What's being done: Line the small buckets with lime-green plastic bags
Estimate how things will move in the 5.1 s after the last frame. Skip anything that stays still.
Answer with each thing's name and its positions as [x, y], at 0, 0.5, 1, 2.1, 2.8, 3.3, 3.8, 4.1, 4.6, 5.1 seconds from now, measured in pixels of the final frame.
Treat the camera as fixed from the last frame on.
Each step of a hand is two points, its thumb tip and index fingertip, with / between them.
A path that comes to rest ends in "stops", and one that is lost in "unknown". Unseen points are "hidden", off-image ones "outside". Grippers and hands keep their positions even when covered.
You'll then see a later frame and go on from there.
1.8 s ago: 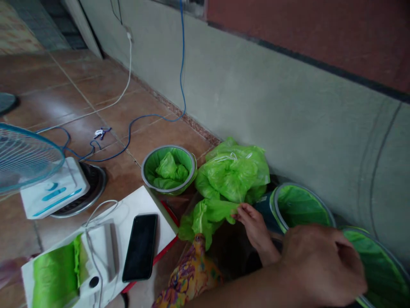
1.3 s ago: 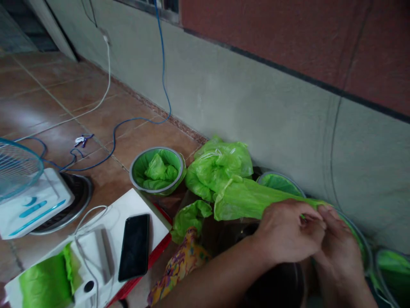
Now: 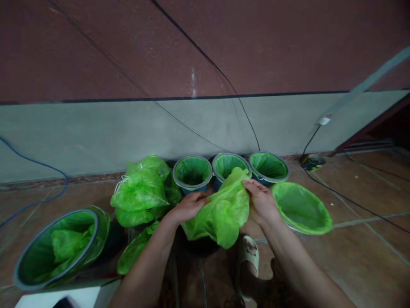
lime-green plastic bag: [221, 212] [214, 209] [215, 206] [237, 195] [229, 204] [220, 213] [224, 213] [235, 207] [255, 208] [257, 209]
left hand: [210, 200]/[213, 202] [210, 196]/[212, 197] [215, 194]/[216, 194] [199, 201]/[206, 200] [215, 227]/[220, 219] [226, 198]/[225, 194] [223, 200]/[223, 206] [208, 209]/[213, 206] [226, 221]/[224, 227] [230, 221]/[227, 226]
right hand: [242, 183]/[245, 187] [250, 179]/[248, 180] [233, 189]/[229, 183] [286, 175]/[285, 173] [251, 185]/[247, 181] [233, 199]/[232, 189] [240, 191]/[236, 190] [299, 175]/[292, 180] [331, 176]/[319, 185] [333, 175]/[320, 184]

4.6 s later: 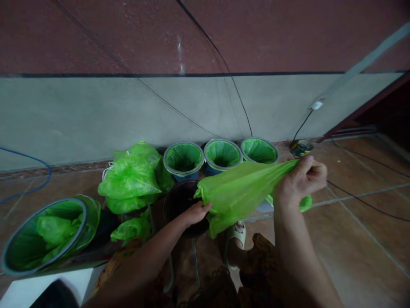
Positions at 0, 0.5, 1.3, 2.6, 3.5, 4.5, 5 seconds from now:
lime-green plastic bag: [240, 191] [242, 192] [233, 175] [248, 171] [273, 196] [238, 201] [246, 198]
left hand: [213, 204]/[212, 210] [217, 204]/[214, 208] [184, 164]/[199, 170] [214, 187]/[217, 166] [198, 186]/[202, 167] [189, 198]/[184, 203] [190, 191]/[183, 197]
right hand: [312, 157]/[300, 167] [314, 156]/[301, 166] [326, 161]/[314, 167] [213, 181]/[210, 183] [350, 168]/[374, 163] unknown

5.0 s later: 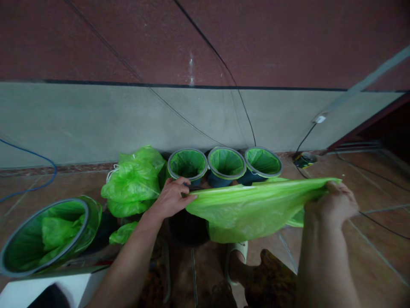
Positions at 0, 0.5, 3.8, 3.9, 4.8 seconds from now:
lime-green plastic bag: [253, 208] [243, 200] [211, 191] [211, 189] [216, 185]
left hand: [196, 198]/[188, 204] [185, 182]/[184, 174] [163, 180]/[161, 175] [163, 177]/[159, 170] [164, 189]/[173, 181]
right hand: [324, 185]/[337, 187] [321, 182]/[330, 187] [262, 181]/[265, 173] [267, 180]/[269, 170] [262, 196]/[256, 184]

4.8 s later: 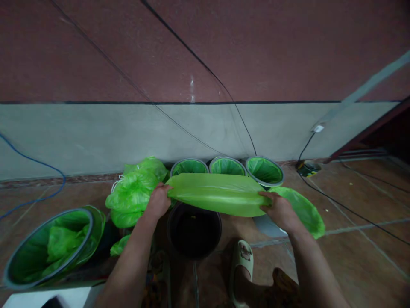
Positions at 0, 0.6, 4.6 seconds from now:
lime-green plastic bag: [217, 194] [215, 186] [205, 229]
left hand: [166, 199]/[175, 191] [158, 181]/[157, 180] [181, 217]/[185, 216]
right hand: [263, 206]/[257, 194] [273, 190]/[268, 185] [227, 223]/[229, 225]

